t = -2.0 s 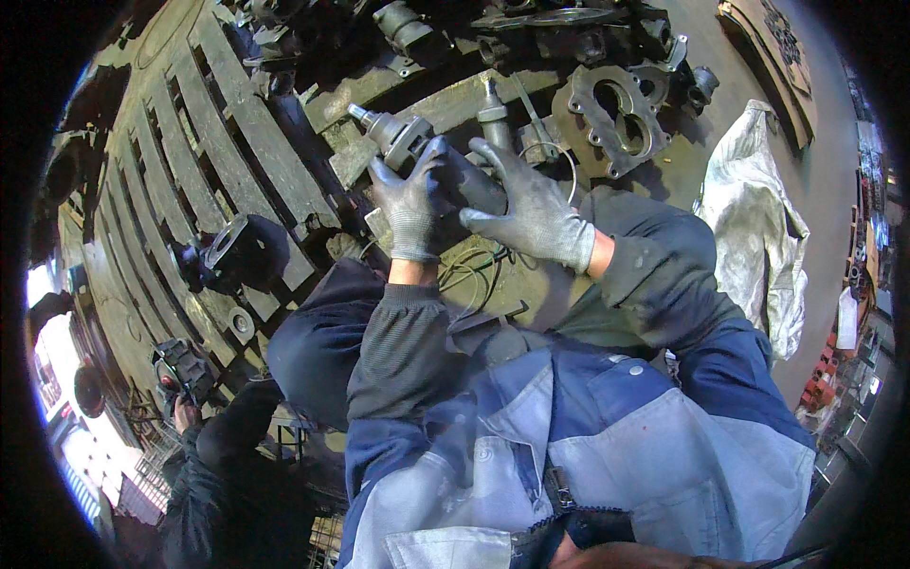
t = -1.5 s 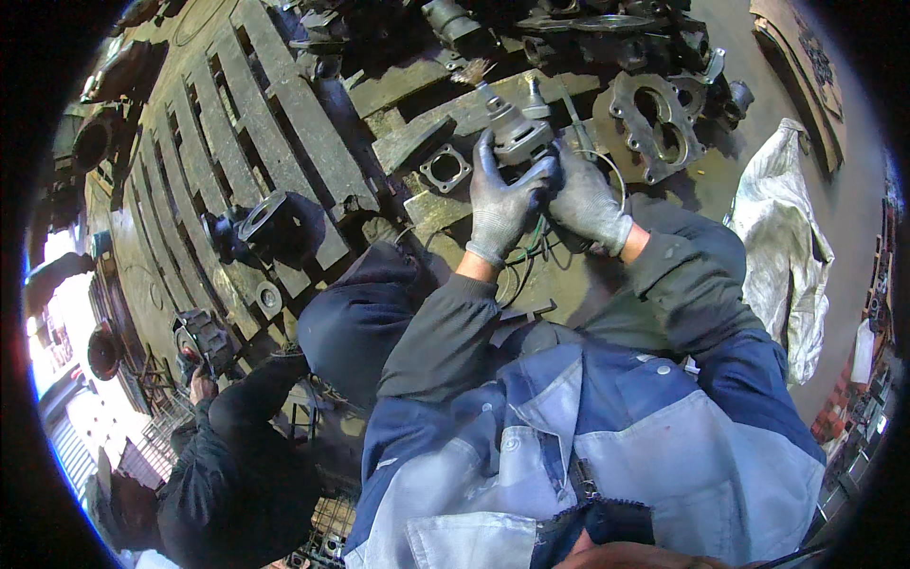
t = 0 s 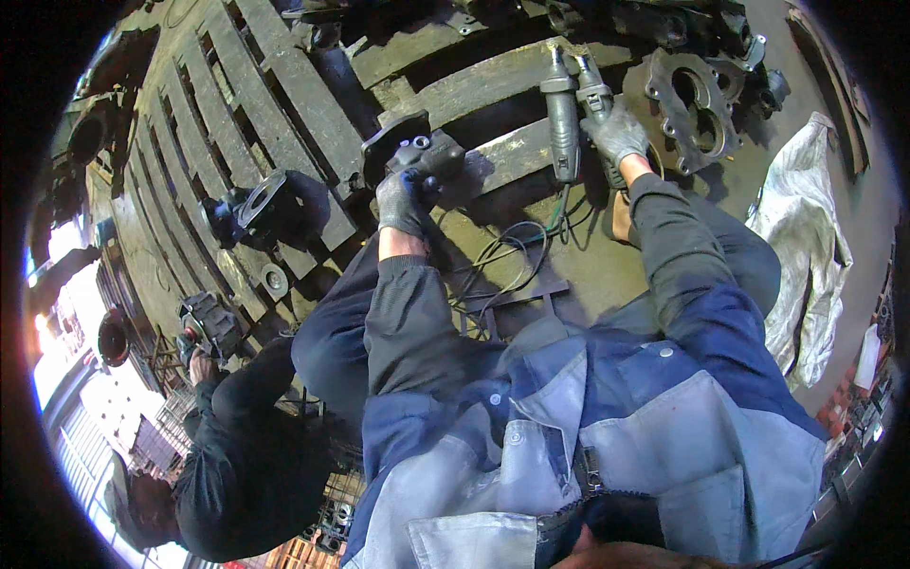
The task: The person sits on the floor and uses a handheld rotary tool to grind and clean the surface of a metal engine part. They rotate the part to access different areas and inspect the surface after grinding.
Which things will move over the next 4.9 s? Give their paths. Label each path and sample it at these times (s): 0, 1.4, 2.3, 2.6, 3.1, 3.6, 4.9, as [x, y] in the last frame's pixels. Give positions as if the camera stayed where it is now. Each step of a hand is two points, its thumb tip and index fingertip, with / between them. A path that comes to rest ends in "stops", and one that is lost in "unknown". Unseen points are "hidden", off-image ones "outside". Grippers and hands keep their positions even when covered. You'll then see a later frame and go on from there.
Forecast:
dark-bodied die grinder: [601, 121] [599, 119] [584, 133] stops
grey ribbed die grinder: [562, 117] [562, 117] [557, 169] [527, 239] [528, 236] [526, 241] [536, 230]
flanged cast metal housing: [415, 156] [458, 150] [447, 149] stops
left hand: [414, 161]/[416, 155] [460, 168]/[455, 158] [531, 151]/[523, 144] [535, 173]/[525, 169] [526, 177]/[516, 174] [527, 182]/[516, 174] [541, 177]/[524, 172]
right hand: [582, 121]/[617, 103] [584, 120]/[614, 94] [569, 206]/[582, 143] [562, 277]/[564, 206] [555, 282]/[557, 211] [553, 278]/[554, 213] [551, 265]/[557, 215]

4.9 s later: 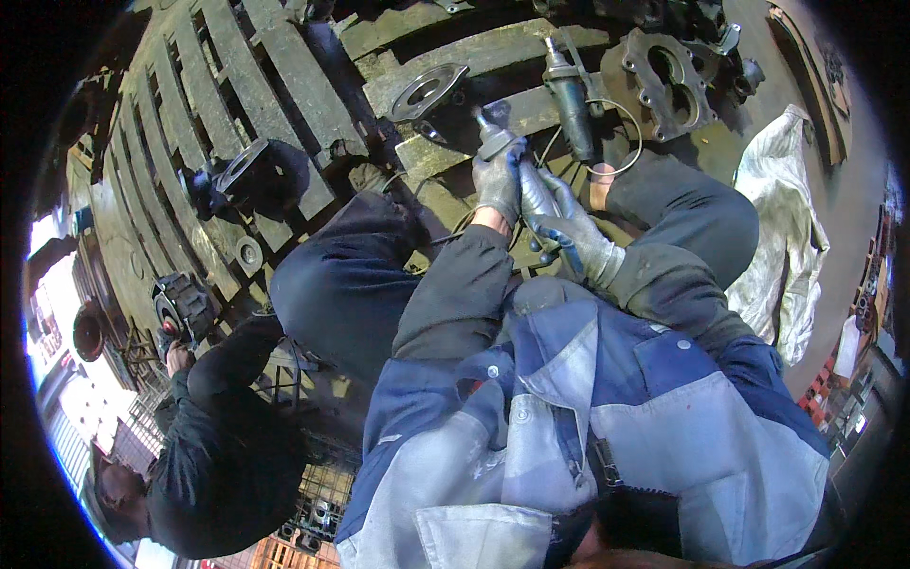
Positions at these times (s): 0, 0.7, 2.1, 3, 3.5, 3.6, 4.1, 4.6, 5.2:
grey ribbed die grinder: [520, 174] [515, 167] [504, 150] [497, 162] [499, 158] [500, 157] [500, 163] [523, 187] [549, 162]
left hand: [521, 142]/[504, 139] [511, 137]/[496, 130] [481, 116]/[488, 111] [473, 123]/[479, 123] [473, 116]/[479, 118] [474, 119]/[480, 121] [476, 122]/[480, 121] [527, 156]/[494, 146] [572, 157]/[535, 117]
right hand: [533, 222]/[537, 178] [528, 214]/[532, 165] [508, 184]/[508, 141] [496, 186]/[505, 150] [500, 194]/[501, 147] [500, 184]/[503, 146] [503, 194]/[506, 154] [542, 254]/[539, 187] [549, 250]/[569, 177]

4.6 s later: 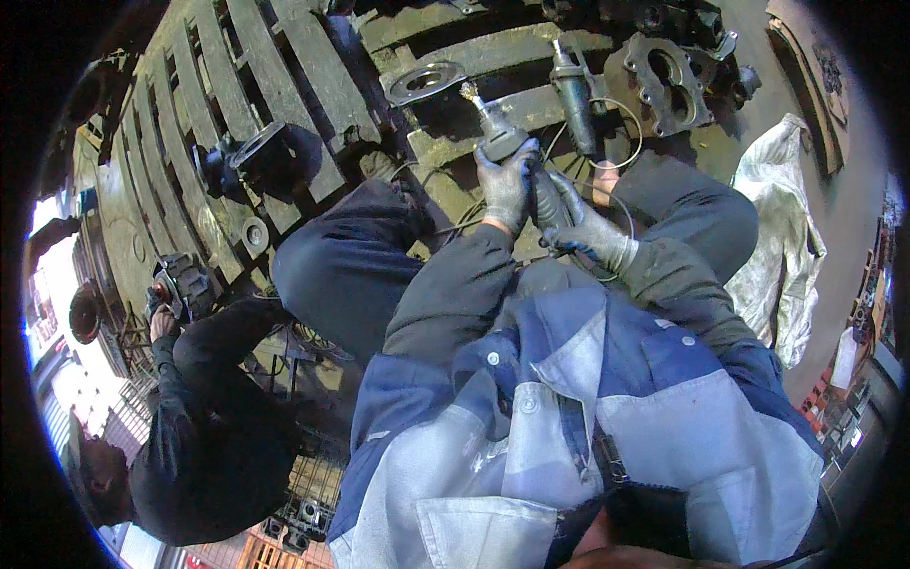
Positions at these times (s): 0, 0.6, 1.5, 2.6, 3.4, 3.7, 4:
grey ribbed die grinder: [529, 174] [554, 147] [634, 140] [640, 135] stops
left hand: [534, 145]/[503, 136] [577, 142]/[542, 106] [633, 127]/[639, 123] [635, 119]/[644, 118] [640, 117]/[647, 118] stops
right hand: [546, 237]/[544, 175] [554, 232]/[573, 164] [630, 164]/[648, 138] [644, 150]/[656, 130] [643, 146]/[656, 131] [644, 144]/[657, 131] [639, 153]/[656, 126]

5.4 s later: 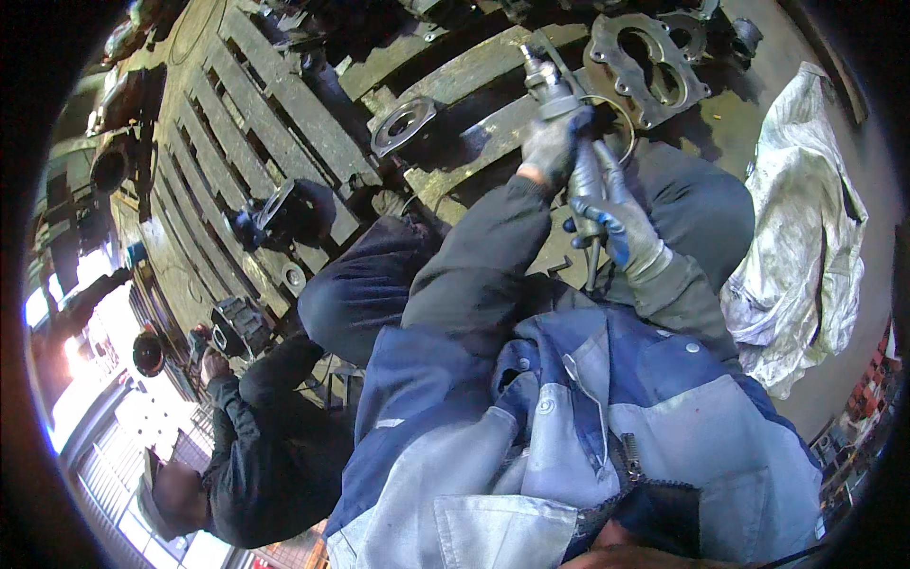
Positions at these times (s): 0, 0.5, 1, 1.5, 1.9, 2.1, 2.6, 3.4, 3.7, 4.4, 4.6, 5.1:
grey ribbed die grinder: [576, 149] [501, 190] [508, 175] [512, 157] [509, 157] [507, 160] [492, 181] [496, 186] [520, 178] [514, 110] [507, 52] [531, 47]
left hand: [579, 122]/[580, 120] [473, 161]/[478, 156] [474, 141]/[471, 141] [474, 126]/[475, 131] [475, 125]/[474, 139] [476, 129]/[476, 143] [476, 154]/[473, 146] [478, 153]/[476, 147] [501, 144]/[490, 146] [468, 117]/[464, 104] [425, 108]/[400, 112] [460, 157]/[420, 136]
right hand: [580, 201]/[591, 150] [506, 225]/[503, 178] [510, 201]/[506, 160] [518, 166]/[510, 147] [514, 163]/[505, 151] [510, 165]/[504, 155] [479, 187]/[485, 172] [492, 220]/[495, 180] [528, 234]/[529, 176] [530, 160]/[527, 107] [529, 80]/[513, 52] [557, 58]/[534, 38]

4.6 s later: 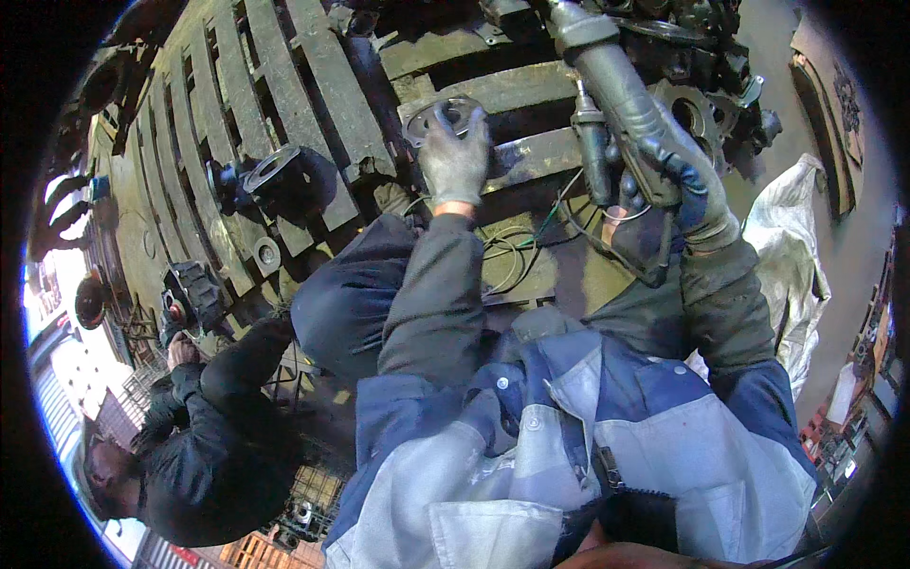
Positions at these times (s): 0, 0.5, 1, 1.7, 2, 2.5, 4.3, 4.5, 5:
grey ribbed die grinder: [621, 97] [645, 101] [650, 109] [643, 115] [643, 115] [596, 113] [556, 130] stops
flanged cast metal housing: [448, 131] [443, 144] [462, 173] [465, 186] [464, 189] [457, 174] [519, 217] stops
left hand: [485, 112]/[452, 107] [489, 171]/[455, 138] [485, 171]/[470, 175] [484, 198]/[485, 195] [460, 195]/[464, 189] [424, 195]/[441, 174] [478, 227]/[496, 212] [475, 224]/[491, 211] [469, 206]/[490, 197]
right hand: [654, 139]/[624, 98] [683, 131]/[646, 94] [672, 143]/[649, 103] [677, 149]/[648, 107] [674, 144]/[646, 103] [607, 143]/[601, 112] [574, 228]/[567, 211] [559, 229]/[565, 192] [541, 202]/[535, 183]

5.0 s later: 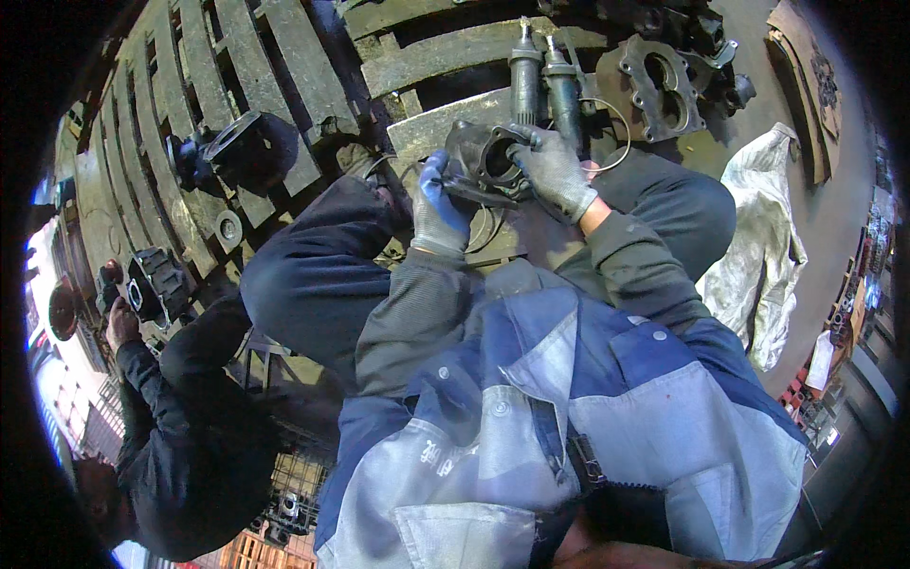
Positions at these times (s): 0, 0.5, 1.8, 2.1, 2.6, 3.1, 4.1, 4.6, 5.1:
dark-bodied die grinder: [563, 94] [563, 94] [572, 93] [580, 155] [527, 196] [505, 185] stops
flanged cast metal housing: [486, 161] [456, 117] [444, 100] stops
left hand: [435, 155]/[458, 146] [429, 120]/[449, 106] [482, 141]/[490, 142] [532, 132]/[538, 123] [507, 166]/[511, 156] [485, 147]/[476, 140] [478, 141]/[475, 137] stops
right hand: [511, 148]/[504, 130] [489, 112]/[483, 86] [550, 117]/[552, 121] [575, 176]/[551, 182] [516, 241]/[519, 205] [498, 225]/[504, 195] [495, 223]/[500, 192] stops

